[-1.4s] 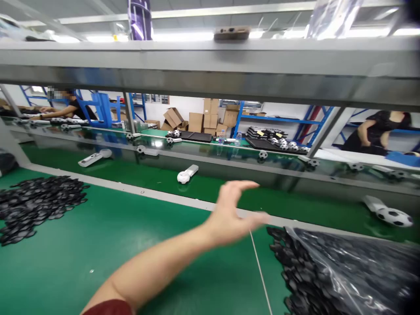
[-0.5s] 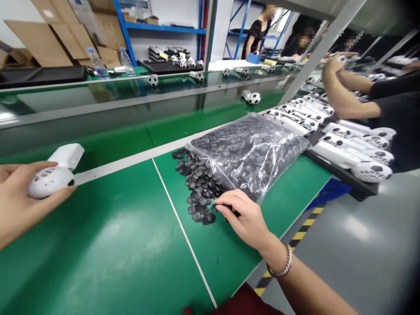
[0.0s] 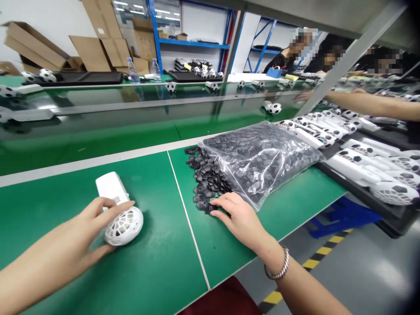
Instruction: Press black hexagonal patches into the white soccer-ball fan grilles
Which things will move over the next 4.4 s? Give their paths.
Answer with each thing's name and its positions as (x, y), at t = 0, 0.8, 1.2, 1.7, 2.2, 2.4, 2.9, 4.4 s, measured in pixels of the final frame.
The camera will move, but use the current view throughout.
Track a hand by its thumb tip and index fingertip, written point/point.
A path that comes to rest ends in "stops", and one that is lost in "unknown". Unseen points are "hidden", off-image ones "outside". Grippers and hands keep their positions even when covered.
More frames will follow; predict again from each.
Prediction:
white handheld fan with round grille: (119, 211) (155, 227) (153, 229) (154, 229) (156, 226) (157, 226) (161, 229) (151, 230)
black hexagonal patch: hidden (209, 209) (190, 224) (172, 237) (171, 232) (170, 234) (173, 239) (165, 241)
left hand: (115, 231)/(131, 203) (165, 234)/(160, 203) (167, 236)/(163, 196) (170, 239)/(167, 199) (167, 234)/(166, 199) (167, 232)/(167, 200) (161, 241)/(169, 204) (143, 236)/(169, 210)
right hand: (213, 211)/(211, 204) (218, 208)/(209, 206) (190, 227)/(182, 227) (174, 236)/(170, 239) (169, 233)/(171, 204) (168, 234)/(167, 204) (208, 209)/(205, 210) (227, 233)/(216, 222)

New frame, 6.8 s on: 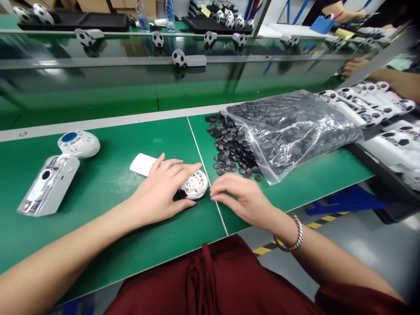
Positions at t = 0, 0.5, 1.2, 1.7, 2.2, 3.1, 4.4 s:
white handheld fan with round grille: (178, 179) (178, 177) (178, 177) (178, 177) (173, 167) (179, 168) (179, 167)
black hexagonal patch: (211, 192) (208, 191) (200, 195) (200, 193) (184, 189) (176, 196) hidden
black hexagonal patch: hidden hidden hidden hidden hidden (198, 192) (178, 193)
left hand: (194, 199)/(201, 166) (199, 201)/(201, 166) (201, 198)/(199, 166) (200, 194)/(199, 169) (189, 192)/(193, 162) (195, 200)/(200, 176) (181, 200)/(189, 167)
right hand: (213, 196)/(211, 198) (214, 196)/(207, 194) (202, 195)/(204, 197) (199, 193)/(207, 190) (241, 177)/(238, 179) (200, 192)/(199, 193) (224, 175)/(219, 173)

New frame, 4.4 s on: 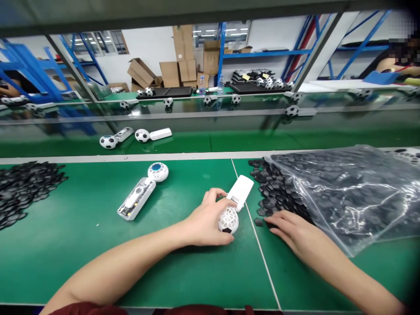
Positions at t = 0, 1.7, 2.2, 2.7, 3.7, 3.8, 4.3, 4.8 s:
white handheld fan with round grille: (234, 207) (233, 194) (235, 142) (331, 153) stops
white fan with blue center and clear handle: (145, 188) (145, 188) (145, 188) (145, 188) (208, 234) (203, 231) stops
black hexagonal patch: (268, 222) (227, 212) hidden hidden hidden hidden hidden hidden
black hexagonal patch: hidden hidden hidden hidden (244, 220) (237, 220) (216, 219) (216, 218)
left hand: (229, 239)/(238, 208) (227, 214)/(232, 202) (228, 158)/(233, 147) (200, 168)/(195, 146) (219, 220)/(220, 192) (216, 218)/(219, 193) (214, 234)/(220, 192) (212, 237)/(220, 193)
right hand: (273, 225)/(265, 220) (227, 211)/(232, 211) unknown

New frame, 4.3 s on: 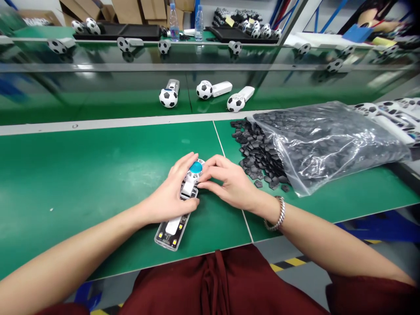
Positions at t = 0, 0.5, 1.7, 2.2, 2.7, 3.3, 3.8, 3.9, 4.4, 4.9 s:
white fan with blue center and clear handle: (183, 199) (182, 198) (184, 197) (179, 197) (184, 175) (179, 177) stops
black hexagonal patch: (197, 184) (196, 183) (195, 179) (192, 180) (189, 175) (189, 176) (190, 178) stops
black hexagonal patch: hidden hidden hidden hidden (242, 170) (222, 180) (205, 184) stops
left hand: (195, 198)/(199, 155) (193, 200)/(200, 156) (197, 198)/(193, 151) (189, 195)/(191, 149) (177, 184)/(198, 156) (181, 179)/(198, 157) (198, 189)/(197, 158) (198, 187)/(196, 157) stops
right hand: (200, 185)/(200, 184) (199, 184)/(201, 178) (193, 181)/(192, 159) (210, 170)/(207, 157) (248, 174)/(243, 173) (225, 180)/(223, 180) (207, 185)/(207, 184) (206, 186)/(208, 183) (205, 184)/(213, 182) (209, 187)/(204, 185)

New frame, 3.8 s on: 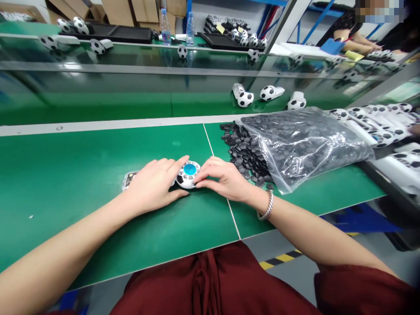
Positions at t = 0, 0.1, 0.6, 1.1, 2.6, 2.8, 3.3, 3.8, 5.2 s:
white fan with blue center and clear handle: (167, 179) (167, 179) (168, 179) (168, 180) (168, 179) (168, 179) (165, 182) (159, 165) (182, 165)
black hexagonal patch: (194, 185) (195, 185) (194, 185) (195, 185) (193, 187) (192, 186) (188, 185) (173, 180) hidden
left hand: (188, 190)/(187, 159) (188, 188)/(187, 159) (189, 187)/(186, 159) (190, 186)/(185, 159) (194, 191)/(187, 163) (194, 192)/(188, 164) (192, 188)/(182, 163) (170, 177)/(184, 160) (198, 195)/(197, 164)
right hand: (196, 186)/(196, 184) (195, 186)/(197, 183) (194, 185)/(202, 182) (198, 187)/(193, 186) (193, 190)/(191, 166) (193, 190)/(191, 166) (187, 189)/(186, 166) (237, 174)/(234, 167) (195, 193)/(189, 195)

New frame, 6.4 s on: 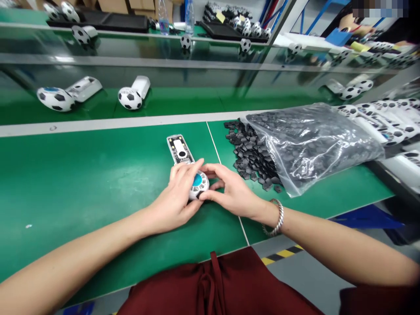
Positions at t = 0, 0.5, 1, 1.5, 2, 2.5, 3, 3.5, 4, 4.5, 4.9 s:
white fan with blue center and clear handle: (188, 167) (187, 170) (190, 170) (191, 169) (194, 171) (197, 172) stops
black hexagonal patch: (199, 195) (196, 199) (192, 197) (175, 194) (170, 189) (174, 192) (174, 192) (173, 193) (176, 194) (175, 193) hidden
black hexagonal patch: hidden hidden hidden hidden (245, 174) (221, 185) (202, 195) (191, 197) stops
left hand: (200, 196)/(206, 162) (195, 200)/(202, 161) (195, 198)/(205, 165) (190, 195)/(192, 168) (183, 200)/(195, 171) (184, 201)/(197, 172) (184, 200)/(196, 171) (191, 199)/(196, 171) (192, 200)/(198, 172) (192, 202)/(197, 172) (187, 196)/(192, 171)
right hand: (200, 197)/(198, 170) (197, 196)/(194, 174) (219, 181)/(217, 166) (245, 180)/(242, 176) (249, 178)/(249, 178) (222, 185)/(221, 188) (205, 195)/(206, 196) (193, 197)/(194, 196) (193, 197)/(195, 177) (191, 195)/(192, 179) (188, 198)/(188, 174)

